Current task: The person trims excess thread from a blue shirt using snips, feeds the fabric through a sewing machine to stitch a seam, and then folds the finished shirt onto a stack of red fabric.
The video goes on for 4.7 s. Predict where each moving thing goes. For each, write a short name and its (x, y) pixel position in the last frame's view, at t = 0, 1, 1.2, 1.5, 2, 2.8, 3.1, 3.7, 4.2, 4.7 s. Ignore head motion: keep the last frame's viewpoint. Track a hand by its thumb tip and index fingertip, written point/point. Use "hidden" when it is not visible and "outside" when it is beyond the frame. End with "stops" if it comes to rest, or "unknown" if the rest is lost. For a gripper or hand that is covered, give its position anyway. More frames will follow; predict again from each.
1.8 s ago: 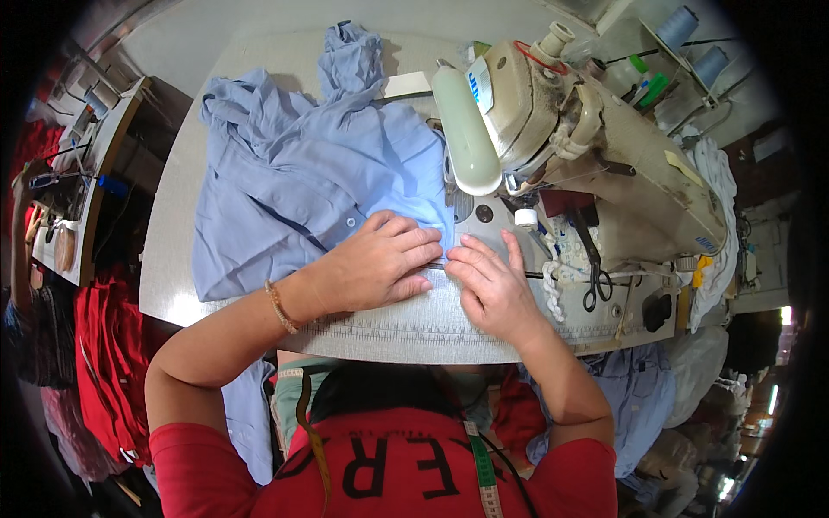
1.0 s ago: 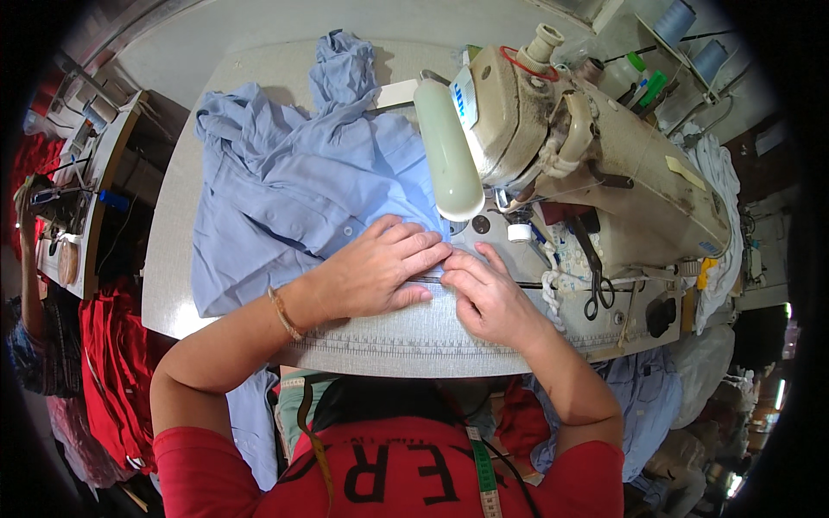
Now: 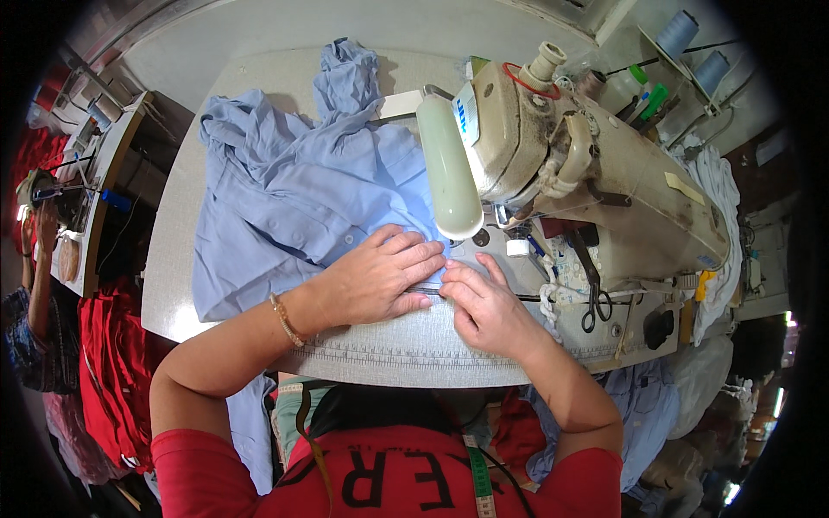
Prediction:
left hand: (429, 307)/(439, 259) (423, 280)/(440, 238) (428, 291)/(438, 248) (423, 304)/(435, 260) (425, 298)/(438, 253) (424, 283)/(435, 243) (415, 279)/(435, 251) stops
right hand: (459, 307)/(445, 294) (454, 287)/(444, 265) (456, 289)/(443, 267) (459, 285)/(447, 266) (459, 284)/(447, 266) (461, 276)/(447, 256) stops

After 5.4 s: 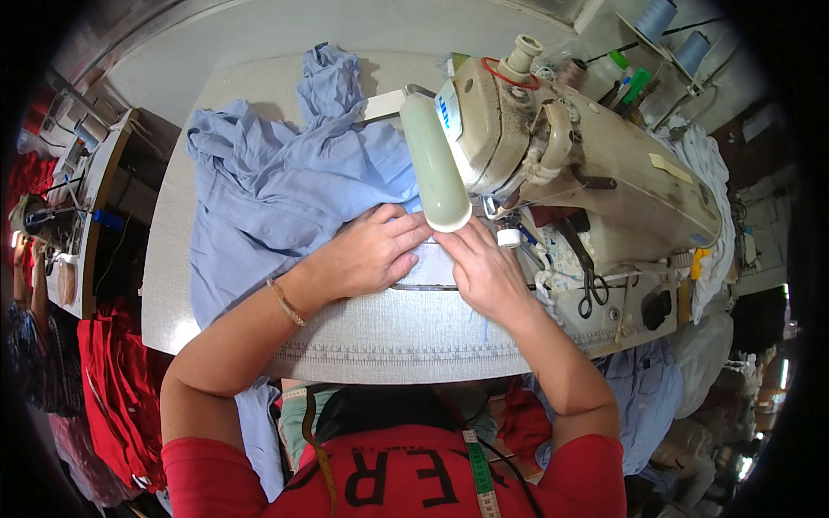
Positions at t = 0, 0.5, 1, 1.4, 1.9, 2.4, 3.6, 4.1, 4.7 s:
light blue shirt: (303, 188) (297, 184) (288, 186) (243, 203) (245, 206) (248, 216) (284, 276) (297, 269) (276, 276)
blue-handled thread snips with white cord: (530, 239) (530, 239) (504, 240) (481, 242) (417, 220) (472, 260) (472, 260) (468, 256) (449, 316)
left hand: (412, 260)/(429, 230) (416, 211)/(427, 194) (395, 163)/(395, 157) (350, 234)/(352, 224) (357, 231)/(357, 225) (371, 245)/(374, 240) (295, 372)/(295, 361) (339, 353)/(335, 347) (340, 359)/(337, 355)
right hand: (460, 257)/(442, 235) (456, 256)/(440, 233) (506, 230)/(510, 206) (478, 245)/(478, 236) (413, 232)/(418, 228) (379, 274)/(384, 264) (427, 375)/(421, 365) (497, 283)/(489, 258) (464, 324)/(454, 308)

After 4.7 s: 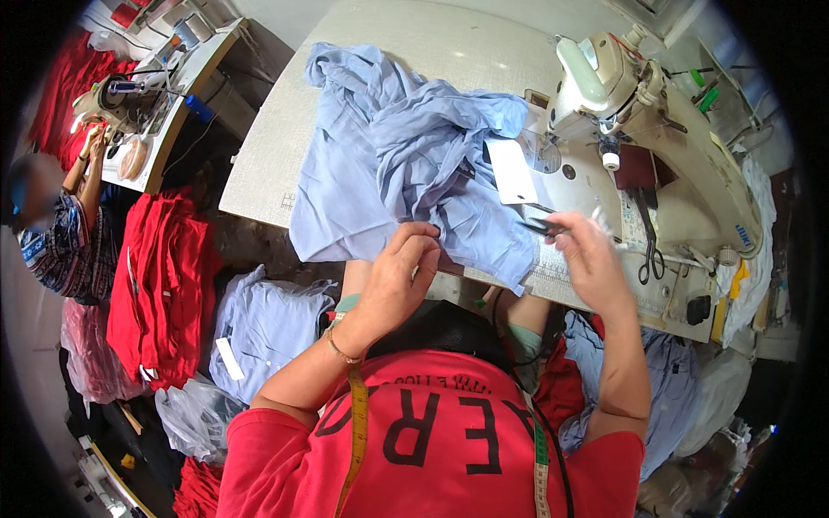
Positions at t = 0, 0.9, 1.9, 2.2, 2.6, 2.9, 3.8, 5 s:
light blue shirt: (395, 162) (394, 165) (403, 153) (399, 153) (401, 153) (402, 153) (410, 162) (406, 148)
blue-handled thread snips with white cord: (549, 225) (482, 258) (543, 233) (535, 234) (546, 239) (542, 239) (597, 223) (609, 236)
left hand: (435, 253)/(434, 247) (445, 275)/(445, 267) (482, 214)/(471, 213) (478, 223)/(479, 215) (468, 255)/(474, 241) (496, 238)/(494, 223) (433, 313)/(434, 312) (524, 228)/(512, 241)
right hand: (556, 240)/(551, 224) (477, 267)/(489, 256) (514, 240)/(511, 223) (502, 235)/(502, 226) (519, 230)/(509, 238) (511, 237)/(499, 227) (588, 229)/(591, 209) (540, 221)/(530, 224)

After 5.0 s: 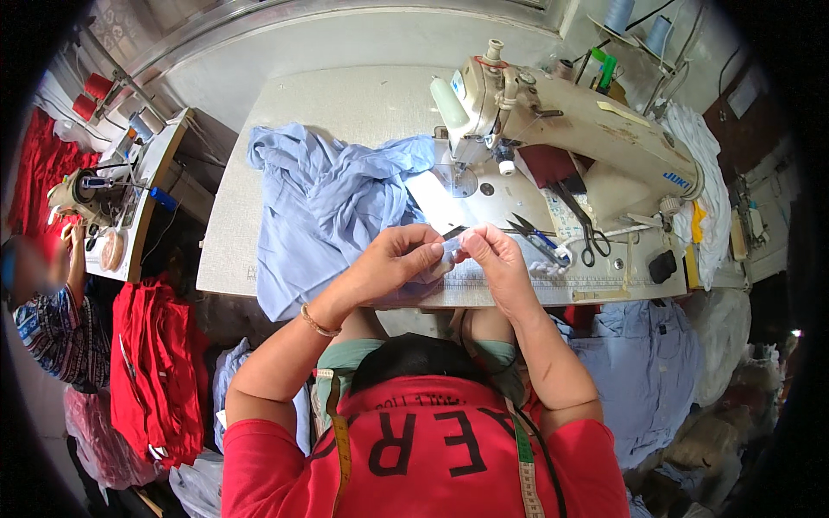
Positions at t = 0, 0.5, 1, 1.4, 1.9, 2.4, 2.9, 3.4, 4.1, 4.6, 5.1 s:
left hand: (444, 250)/(440, 264) (444, 251)/(444, 255) (435, 261)/(440, 257) (440, 266)/(441, 262) (439, 273)/(437, 273) (435, 286)/(430, 277) (434, 347)/(427, 344) (437, 294)/(429, 281) (438, 279)/(435, 280) stops
right hand: (463, 241)/(457, 246) (449, 260)/(452, 249) (450, 264)/(448, 261) (450, 267)/(442, 265) (448, 278)/(450, 269) (448, 284)/(447, 280) (448, 280)/(448, 277) (446, 291)/(447, 287) (446, 284)/(448, 282) (447, 272)/(441, 279) (447, 284)/(444, 281)

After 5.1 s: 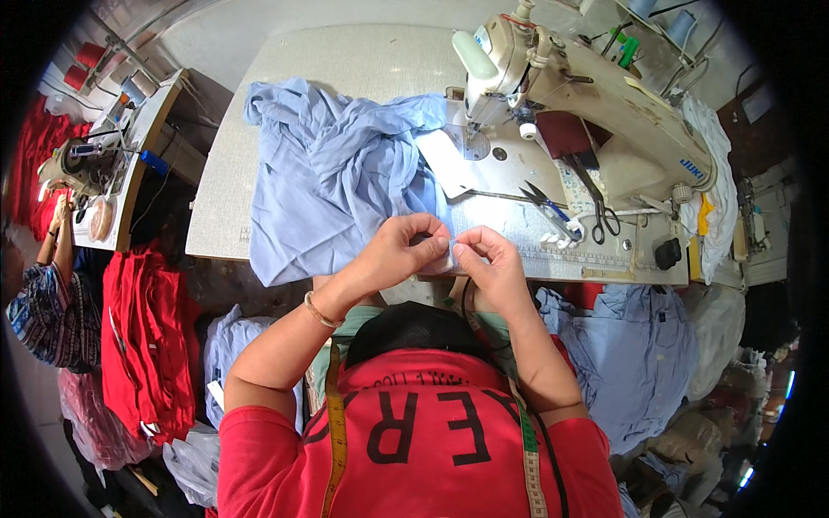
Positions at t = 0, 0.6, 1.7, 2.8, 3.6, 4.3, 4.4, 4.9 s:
left hand: (448, 245)/(446, 247) (438, 257)/(434, 251) (400, 193)/(398, 194) (459, 163)/(455, 167) (456, 168)/(453, 172) stops
right hand: (454, 251)/(451, 247) (452, 255)/(453, 248) (407, 234)/(411, 207) (460, 184)/(463, 176) (457, 186)/(459, 181) (457, 191)/(466, 185) (454, 194)/(462, 186) (455, 194)/(461, 191)

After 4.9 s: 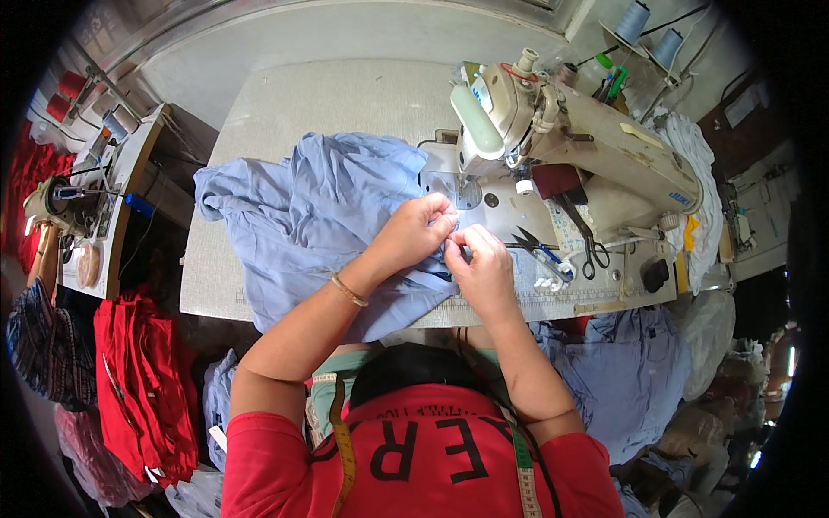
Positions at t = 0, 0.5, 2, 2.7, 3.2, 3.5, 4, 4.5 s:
light blue shirt: (326, 225) (325, 227) (336, 221) (336, 212) stops
left hand: (454, 220)/(449, 223) (453, 218)/(450, 221) (454, 218)/(451, 216) (455, 213)/(451, 208) (457, 217)/(455, 211) (455, 217)/(452, 212) (451, 217)/(446, 214) (451, 227)/(447, 206)
right hand: (450, 246)/(455, 242) (450, 240)/(450, 242) (637, 295)/(639, 294) (455, 221)/(461, 218) (458, 222)/(459, 221) (458, 223)/(462, 224) (476, 243)/(464, 231) (475, 240)/(464, 229)

